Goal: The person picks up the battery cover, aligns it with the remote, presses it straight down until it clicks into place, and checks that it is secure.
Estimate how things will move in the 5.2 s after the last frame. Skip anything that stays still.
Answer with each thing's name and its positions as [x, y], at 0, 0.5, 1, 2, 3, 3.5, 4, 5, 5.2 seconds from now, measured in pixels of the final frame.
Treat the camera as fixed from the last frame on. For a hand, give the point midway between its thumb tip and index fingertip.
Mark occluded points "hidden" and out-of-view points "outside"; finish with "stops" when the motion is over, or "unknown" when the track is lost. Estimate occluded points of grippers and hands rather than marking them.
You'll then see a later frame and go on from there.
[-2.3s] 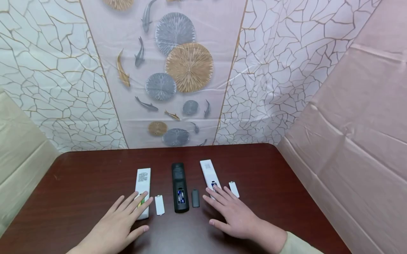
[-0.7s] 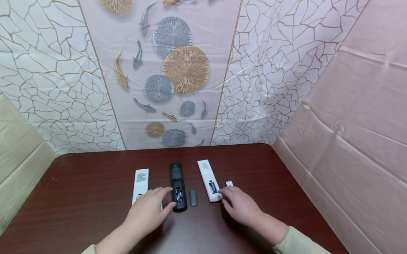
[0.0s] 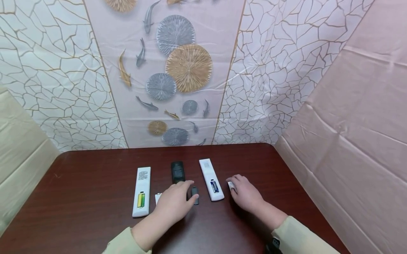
left hand: [200, 188] [210, 185] [219, 182] [219, 176] [220, 173] [218, 168] [213, 169] [211, 164] [210, 162]

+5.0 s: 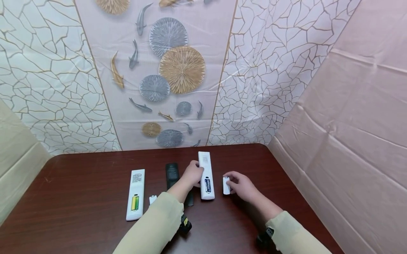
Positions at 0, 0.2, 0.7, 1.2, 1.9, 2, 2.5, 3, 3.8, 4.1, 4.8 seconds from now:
white battery cover: [226, 186] [226, 184] [224, 183] [218, 183] [209, 185] [208, 185] [208, 185] [208, 187] stops
right hand: [229, 179] [230, 177] [227, 176] [222, 176] [212, 177] [212, 177] [211, 178] [211, 177] [210, 178] [212, 175] [212, 174]

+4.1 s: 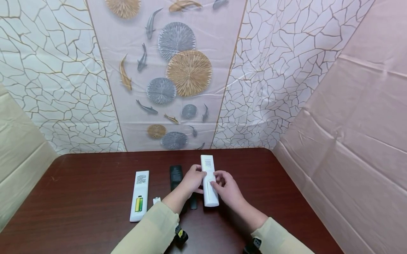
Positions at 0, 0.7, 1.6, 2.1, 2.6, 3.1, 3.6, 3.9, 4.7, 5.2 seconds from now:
white remote control: [209, 180] [209, 181] [211, 179] [213, 181] [217, 182] [219, 187] [219, 188] [217, 189] [210, 184] [210, 184]
white battery cover: [212, 192] [211, 192] [212, 191] [214, 192] [217, 193] [219, 196] [219, 196] [218, 198] [216, 198] hidden
left hand: [208, 168] [208, 168] [210, 166] [211, 167] [214, 171] [216, 177] [217, 179] [217, 180] [212, 177] [197, 173]
right hand: [216, 178] [217, 177] [219, 176] [220, 177] [230, 182] [235, 185] [234, 185] [232, 185] [226, 186] [213, 187]

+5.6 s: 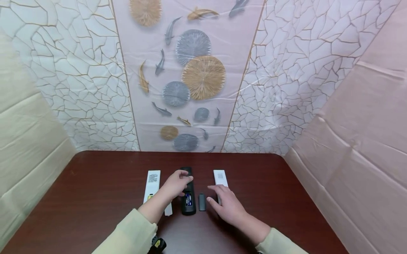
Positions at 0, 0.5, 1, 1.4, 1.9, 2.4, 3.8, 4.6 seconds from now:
right hand: [212, 191] [207, 193] [205, 196] [205, 197] [205, 199] [204, 198] [205, 195] [206, 194]

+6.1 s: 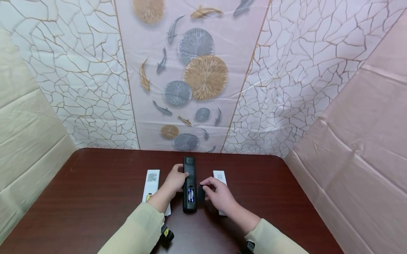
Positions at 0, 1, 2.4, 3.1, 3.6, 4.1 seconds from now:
black battery cover: [202, 194] [193, 195] stops
right hand: [206, 185] [198, 185] [198, 185] [201, 182] [201, 178] [200, 178]

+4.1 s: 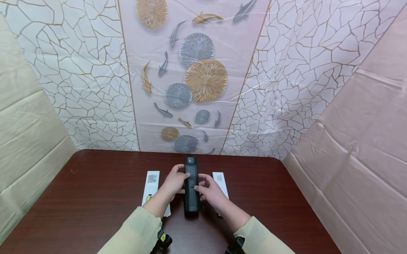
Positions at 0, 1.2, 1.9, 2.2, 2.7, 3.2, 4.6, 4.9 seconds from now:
black remote control: [191, 186] [192, 188] [193, 192] [193, 193] [192, 193] [191, 194] [189, 182] [189, 182]
left hand: [191, 168] [191, 172] [193, 177] [193, 178] [193, 180] [193, 181] [167, 178] [157, 180]
right hand: [200, 179] [204, 185] [209, 191] [209, 191] [210, 191] [210, 191] [188, 194] [178, 200]

